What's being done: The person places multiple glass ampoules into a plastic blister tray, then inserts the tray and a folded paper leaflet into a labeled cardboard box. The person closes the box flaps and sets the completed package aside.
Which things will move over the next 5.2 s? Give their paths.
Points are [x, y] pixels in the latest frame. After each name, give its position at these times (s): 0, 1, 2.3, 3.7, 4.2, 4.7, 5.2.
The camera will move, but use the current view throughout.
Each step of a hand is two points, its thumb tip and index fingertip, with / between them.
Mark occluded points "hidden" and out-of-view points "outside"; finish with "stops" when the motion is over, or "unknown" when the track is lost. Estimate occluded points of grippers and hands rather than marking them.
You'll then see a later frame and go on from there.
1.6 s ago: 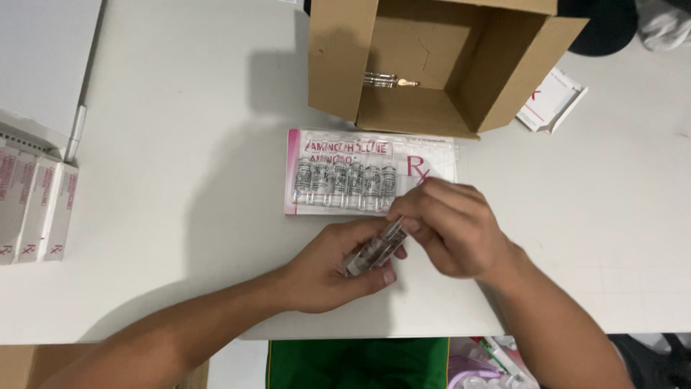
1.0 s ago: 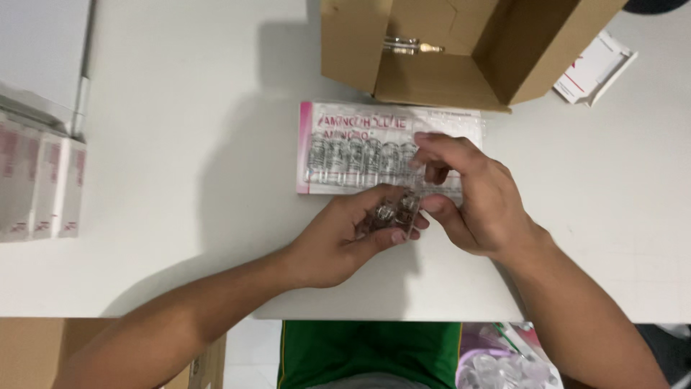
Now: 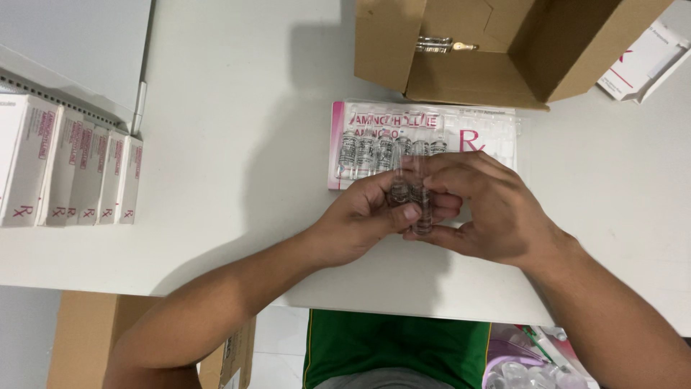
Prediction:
clear glass ampoule: [422, 203] [435, 207] [476, 196] [465, 160] [461, 162] [461, 165] [458, 157]
clear glass ampoule: [401, 188] [414, 206] [402, 203] [406, 204] [406, 203] [406, 205] [403, 191]
left hand: [415, 209]/[436, 192] [426, 238]/[441, 217] [421, 232]/[437, 209] [428, 231]/[445, 198] [427, 231]/[445, 198] [426, 232]/[444, 203] [420, 224]/[432, 190]
right hand: [415, 236]/[425, 186] [410, 229]/[411, 182] [441, 206]/[482, 166] [456, 199]/[468, 142] [454, 205]/[460, 149] [466, 178]/[465, 159] [434, 234]/[463, 171]

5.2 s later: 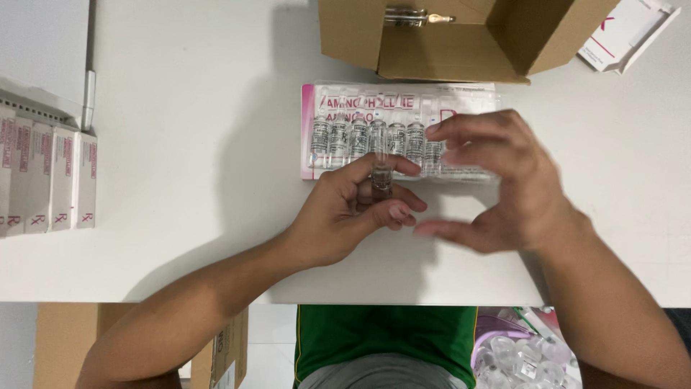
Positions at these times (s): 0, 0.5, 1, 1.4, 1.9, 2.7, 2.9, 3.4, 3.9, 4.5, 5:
clear glass ampoule: [381, 175] [390, 191] [403, 182] [385, 167] [389, 162] [399, 176] [400, 174] [390, 168] [389, 169] [403, 178] [406, 176]
left hand: [401, 210]/[413, 172] [409, 222]/[420, 183] [403, 214]/[414, 177] [378, 182]/[372, 141] [365, 172]/[364, 144] [393, 196]/[386, 163] [396, 199]/[387, 167] [395, 192]/[382, 162] [398, 194]/[386, 162] [396, 199]/[397, 166] [387, 189]/[404, 176]
right hand: [415, 220]/[440, 151] [390, 216]/[394, 180] [396, 214]/[419, 179] [418, 181]/[435, 160] [424, 164]/[421, 153] [430, 168]/[435, 145] [430, 165]/[462, 148] [440, 169]/[468, 170] [433, 157]/[446, 137] [439, 154]/[434, 143] [440, 157]/[436, 145]

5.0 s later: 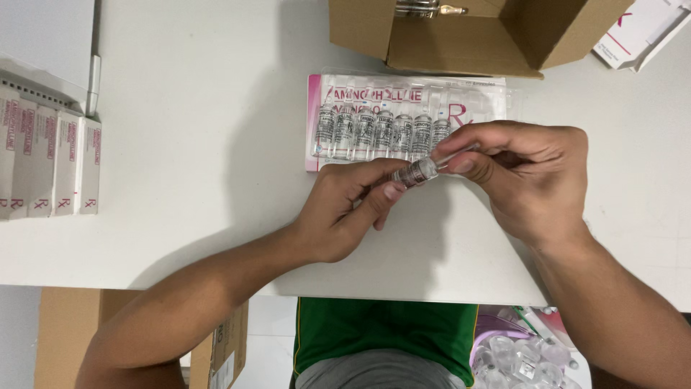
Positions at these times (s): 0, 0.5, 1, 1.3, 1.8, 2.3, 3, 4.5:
clear glass ampoule: [417, 172] [412, 162] [418, 175] [417, 175] [450, 158] [488, 119] [480, 132] [480, 132]
clear glass ampoule: [421, 8] [421, 8] [421, 8] [421, 8] [421, 8] [421, 8] outside [526, 107]
left hand: [397, 185]/[414, 172] [396, 180]/[402, 144] [403, 191]/[406, 153] [403, 188]/[404, 155] [419, 209]/[416, 153] [420, 194]/[465, 163] [431, 211]/[439, 157] [412, 181]/[426, 131]
right hand: [453, 154]/[450, 142] [444, 166]/[447, 142] [446, 168]/[477, 149] [448, 170]/[478, 149] [486, 136]/[490, 125] [504, 85]/[510, 58] [459, 26]/[450, 10] [551, 61]/[539, 82]

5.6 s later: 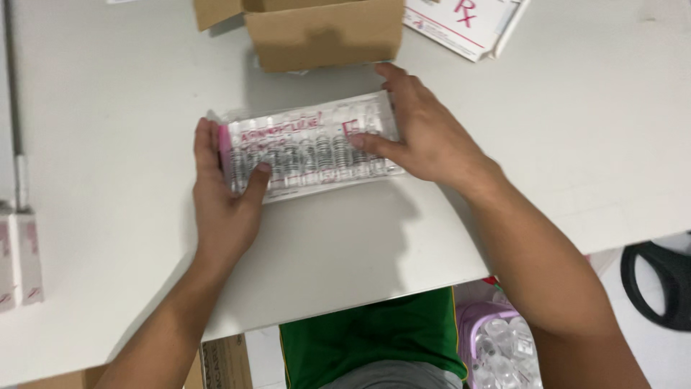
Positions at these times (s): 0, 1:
clear plastic blister tray: [315, 145] [331, 146]
left hand: [262, 166]/[204, 122] [247, 160]/[247, 140]
right hand: [351, 141]/[382, 64] [383, 113]/[396, 84]

